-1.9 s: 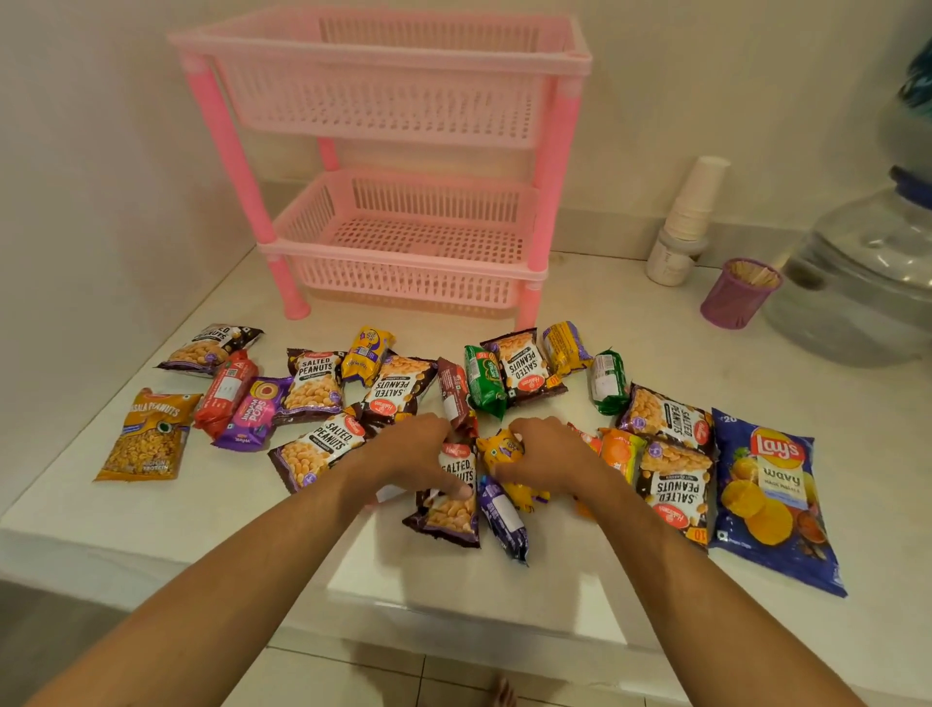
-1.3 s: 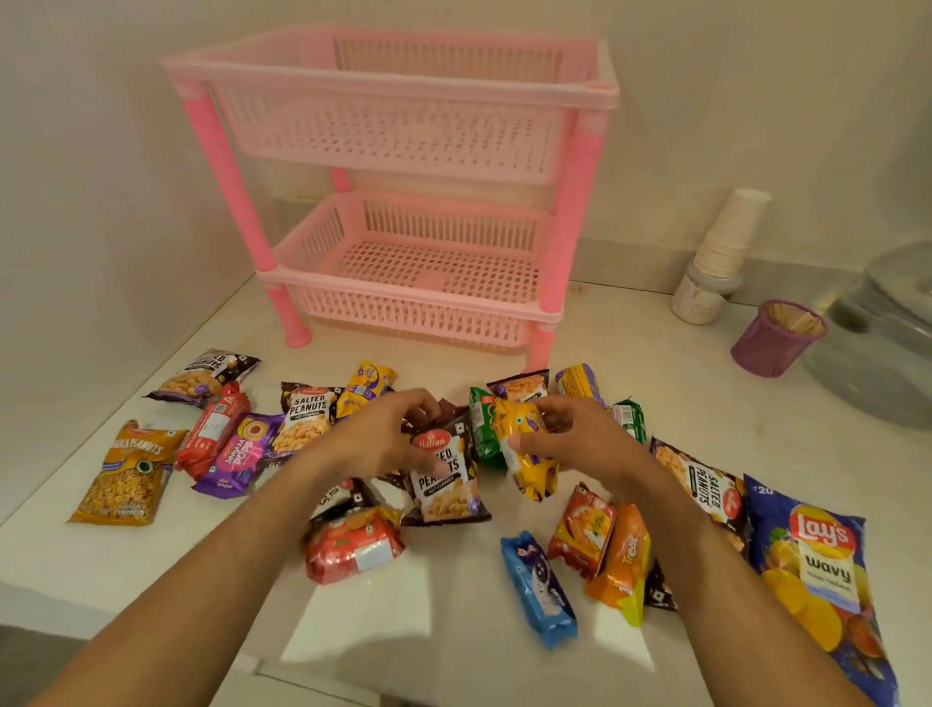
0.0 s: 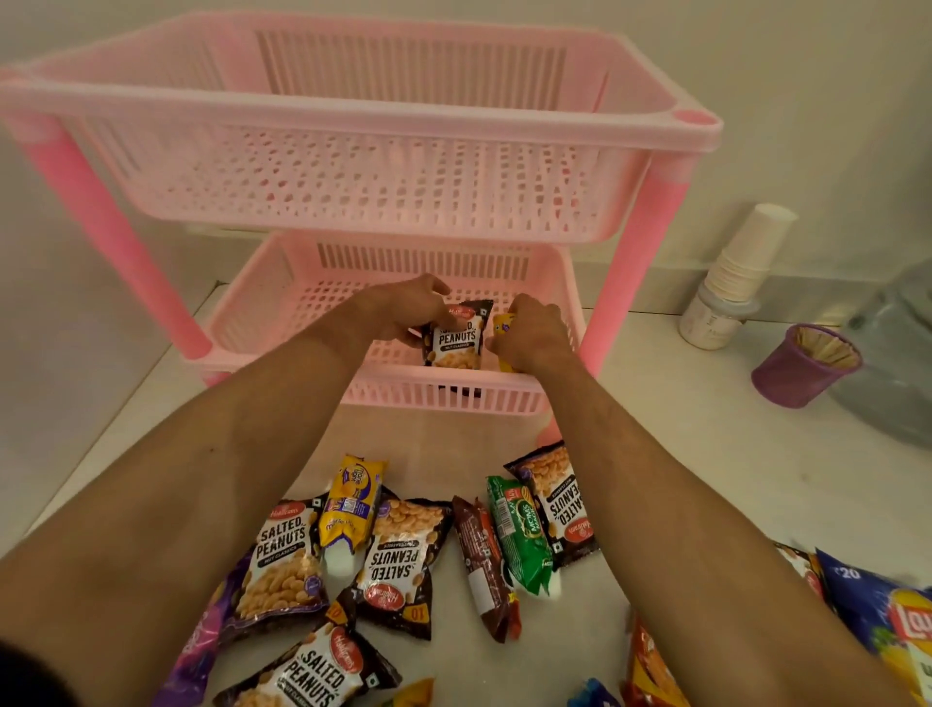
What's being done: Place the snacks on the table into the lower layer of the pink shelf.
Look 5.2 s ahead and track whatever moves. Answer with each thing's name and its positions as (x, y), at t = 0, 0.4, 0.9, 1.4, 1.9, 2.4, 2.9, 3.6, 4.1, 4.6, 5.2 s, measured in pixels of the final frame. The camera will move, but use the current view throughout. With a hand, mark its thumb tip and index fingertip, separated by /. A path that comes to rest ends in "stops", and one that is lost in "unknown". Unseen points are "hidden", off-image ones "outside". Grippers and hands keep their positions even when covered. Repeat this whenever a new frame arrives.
salted peanuts packet: (457, 338) (462, 352) stops
small yellow biscuit packet: (504, 328) (500, 344) (512, 346) (523, 349) stops
brown and red biscuit packet: (485, 568) (485, 568) (485, 568) (485, 568) (485, 568) (486, 577) (423, 500) (323, 321) (324, 319) (323, 333) (331, 335)
salted peanuts packet: (558, 500) (558, 500) (558, 500) (558, 500) (558, 500) (569, 513) (551, 487) (415, 314) (374, 322) (373, 337) (385, 343)
left hand: (463, 327)/(453, 298) (471, 339)/(461, 307) (453, 358)/(473, 331) (460, 351)/(456, 338) (504, 542)/(470, 504) (496, 556)/(458, 488) (435, 473)/(435, 455) (336, 299)/(335, 303) (341, 305)/(333, 311) (333, 338)/(330, 336) (335, 320)/(308, 314)
right hand: (490, 339)/(514, 313) (497, 352)/(515, 339) (495, 328)/(508, 293) (572, 432)/(571, 412) (554, 505)/(569, 490) (559, 523)/(573, 503) (535, 495)/(567, 438) (388, 310)/(414, 277) (354, 331)/(384, 294) (366, 355)/(390, 314) (370, 315)/(398, 290)

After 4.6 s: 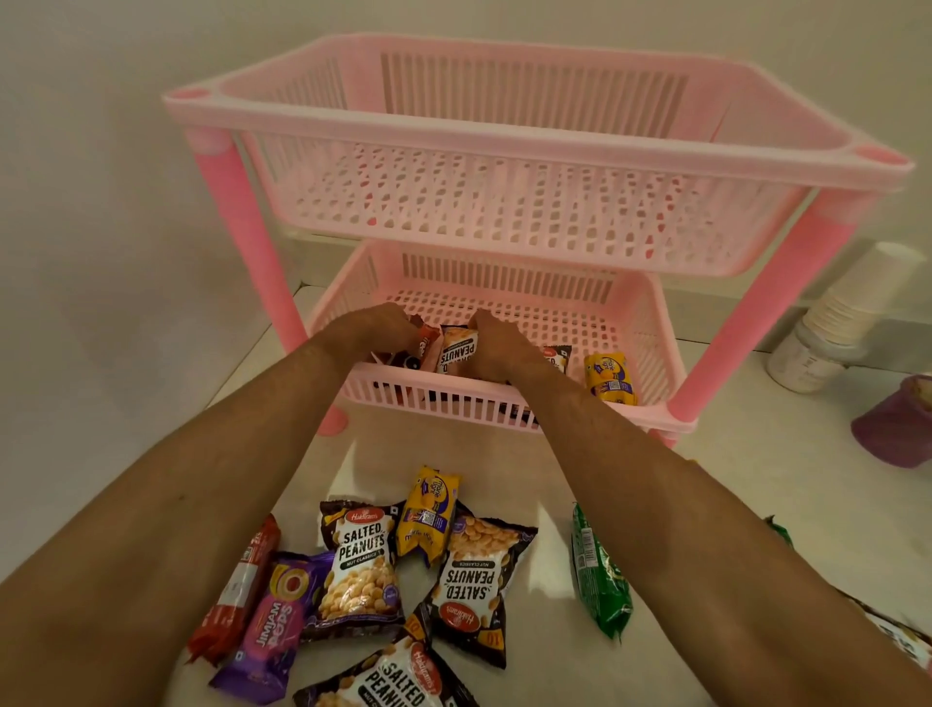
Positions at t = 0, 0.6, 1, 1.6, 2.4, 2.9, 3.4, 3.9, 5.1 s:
green biscuit packet: (600, 571) (600, 571) (600, 571) (617, 559) (447, 373) (377, 317) (383, 334) stops
salted peanuts packet: (360, 566) (360, 566) (360, 566) (360, 566) (360, 566) (360, 566) (360, 566) (360, 566) (404, 421)
left hand: (419, 349)/(416, 347) (426, 332)/(399, 324) (503, 424)/(494, 397) (646, 560)/(592, 500) (454, 364)/(428, 330) (398, 322)/(375, 310) (392, 350)/(372, 336) (380, 361)/(361, 342) (415, 407)/(381, 349)
right hand: (451, 369)/(474, 330) (465, 331)/(491, 308) (584, 436)/(589, 422) (648, 544)/(636, 501) (565, 523)/(586, 480) (566, 521)/(587, 478) (565, 525)/(588, 489) (565, 520)/(587, 479) (567, 519)/(585, 476)

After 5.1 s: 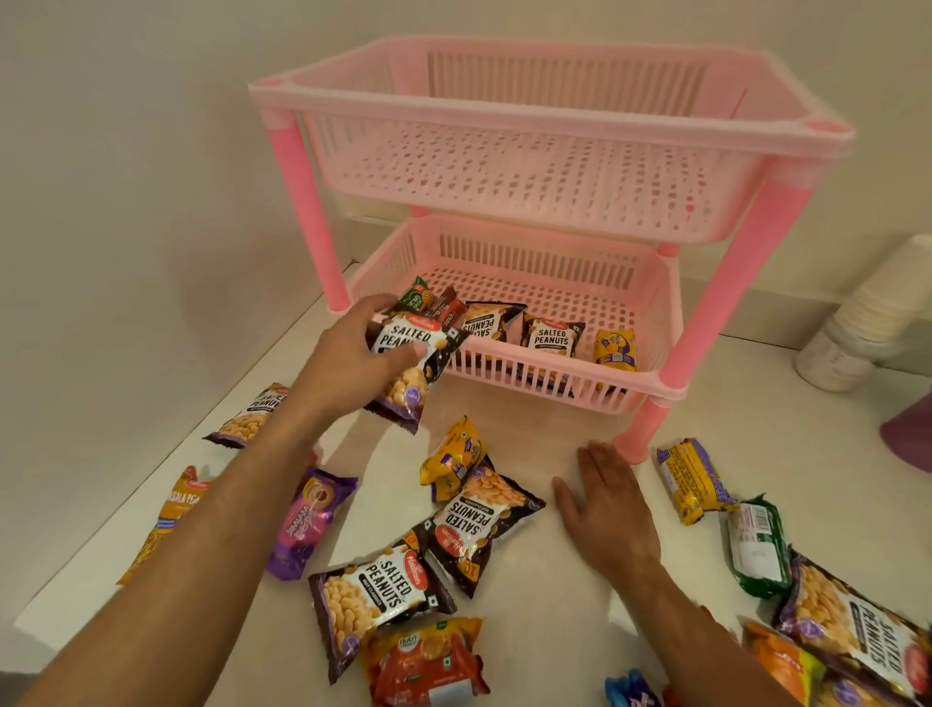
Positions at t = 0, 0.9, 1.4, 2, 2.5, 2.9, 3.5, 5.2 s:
salted peanuts packet: (412, 359) (452, 262) (448, 268) (439, 266) stops
small yellow biscuit packet: (453, 458) (453, 458) (453, 458) (453, 458) (453, 458) (459, 448) (465, 409) (490, 271)
salted peanuts packet: (475, 522) (475, 522) (475, 522) (475, 522) (475, 522) (473, 518) (524, 447) (524, 286)
left hand: (422, 347)/(399, 299) (459, 250)/(448, 256) (449, 255)/(447, 246) (453, 256)/(448, 242) (475, 444)/(445, 404) (469, 466)/(438, 455) (469, 415)/(461, 399) (485, 273)/(481, 278)
right hand: (559, 476)/(584, 444) (556, 475)/(580, 441) (557, 483)/(582, 456) (559, 487)/(585, 458) (503, 477)/(549, 474) (463, 506)/(537, 467) (520, 440)/(576, 389) (527, 270)/(550, 279)

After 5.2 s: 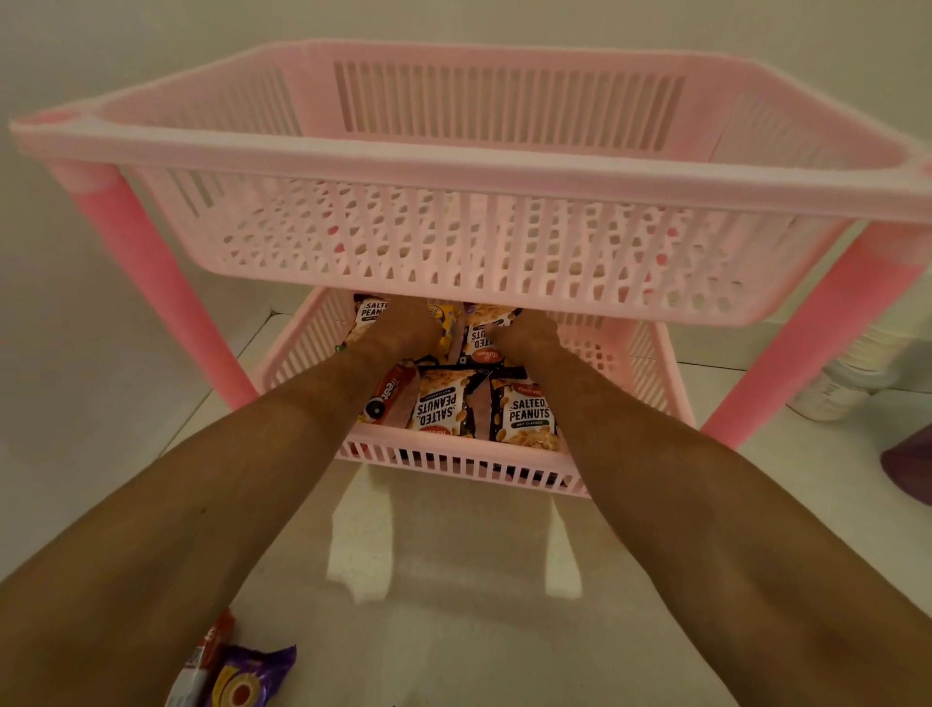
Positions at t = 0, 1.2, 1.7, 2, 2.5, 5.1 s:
salted peanuts packet: outside outside outside outside (448, 549) (559, 346)
red and orange snack packet: outside outside outside outside (608, 540) (584, 339)
left hand: (438, 326)/(433, 331) outside/(358, 690) outside outside (491, 566)/(460, 499) (556, 357)/(545, 325)
right hand: (488, 319)/(513, 323) outside outside outside (611, 621)/(629, 565) (599, 345)/(604, 336)

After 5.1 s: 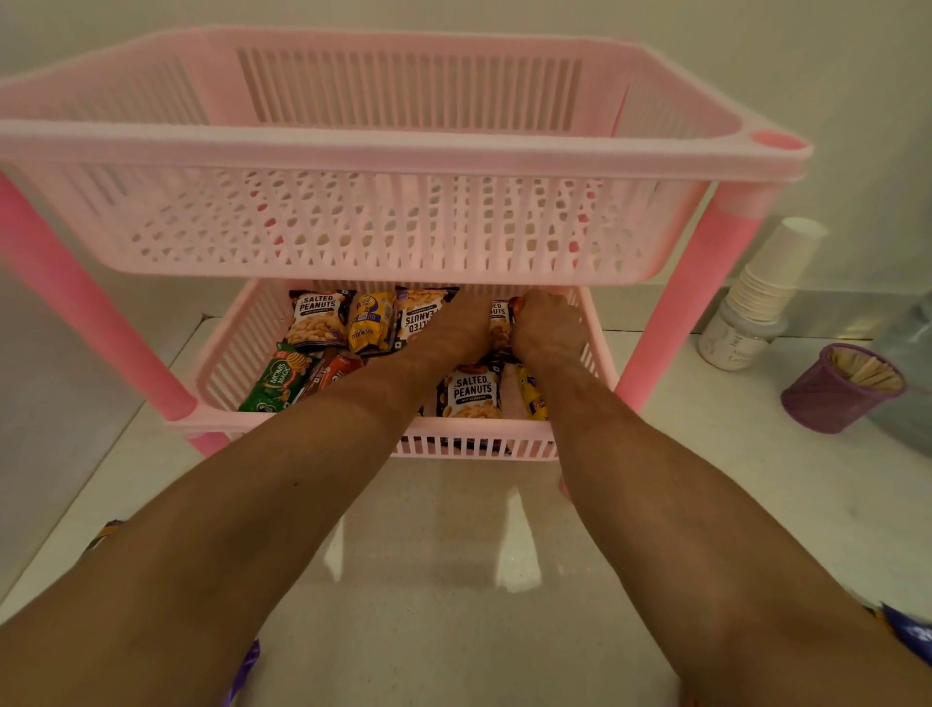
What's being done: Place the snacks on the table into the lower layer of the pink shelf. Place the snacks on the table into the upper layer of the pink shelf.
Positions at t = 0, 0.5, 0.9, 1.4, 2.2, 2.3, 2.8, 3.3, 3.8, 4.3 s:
red and orange snack packet: (518, 315) (537, 326) stops
golden masala peanuts packet: outside outside outside outside outside outside outside outside (133, 20) (216, 180)
purple and pink biscuit packet: (245, 671) (245, 671) (245, 671) (245, 671) (245, 687) (250, 682) (271, 573) (269, 173) (323, 27) (331, 184)
left hand: (494, 334)/(483, 305) (456, 366)/(459, 338) (307, 580)/(297, 537) outside outside outside outside unknown
right hand: (531, 318)/(537, 310) (476, 374)/(483, 336) (336, 578)/(358, 505) outside/(239, 613) outside/(240, 664) outside/(253, 657) (219, 604)/(247, 536) (127, 62)/outside outside (309, 147)/(329, 145)

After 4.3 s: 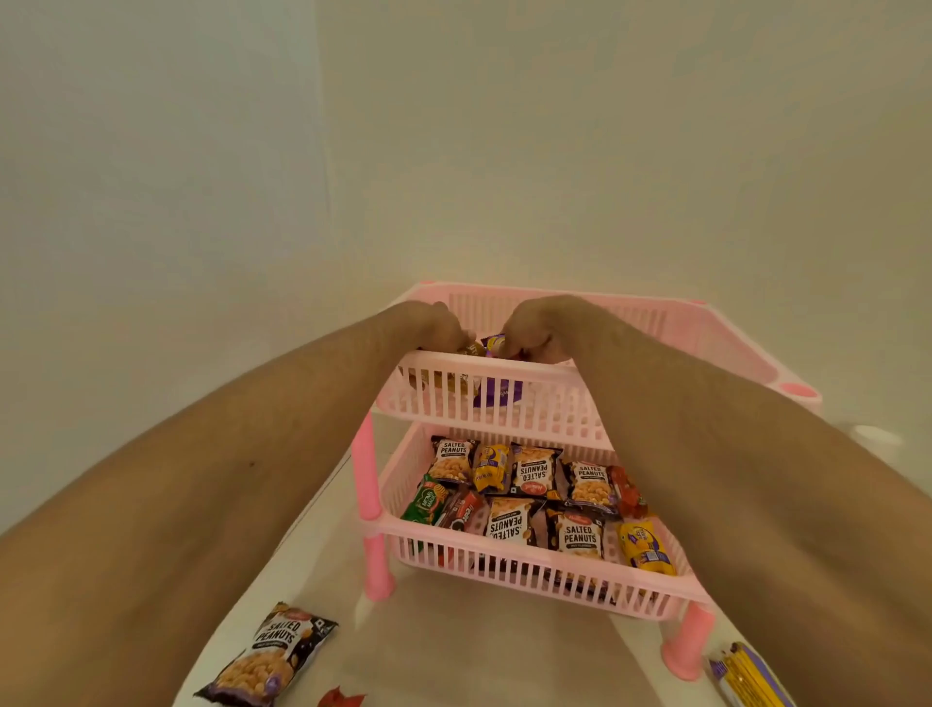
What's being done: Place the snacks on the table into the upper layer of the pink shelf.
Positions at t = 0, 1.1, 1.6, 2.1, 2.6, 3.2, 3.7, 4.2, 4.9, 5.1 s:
purple and pink biscuit packet: (497, 373) (503, 392) stops
salted peanuts packet: (268, 655) (268, 655) (268, 655) (276, 668) (299, 703) (394, 617) (546, 343) (573, 331) (567, 395) (564, 399)
long red biscuit packet: (341, 698) (341, 698) (341, 698) outside outside (516, 582) (673, 344) (646, 332) (633, 399) (638, 402)
left hand: (472, 335)/(438, 327) (406, 338)/(401, 337) (307, 587)/(301, 561) (285, 673)/(263, 631) (315, 706)/(310, 674) (425, 603)/(411, 535) (581, 320)/(522, 280) (588, 329)/(570, 301) (570, 368)/(554, 372) (588, 355)/(549, 354)
right hand: (503, 358)/(508, 355) (469, 357)/(486, 322) (341, 684)/(393, 661) outside outside (486, 556)/(508, 522) (651, 301)/(661, 325) (620, 321)/(646, 326) (627, 378)/(642, 383) (633, 370)/(639, 381)

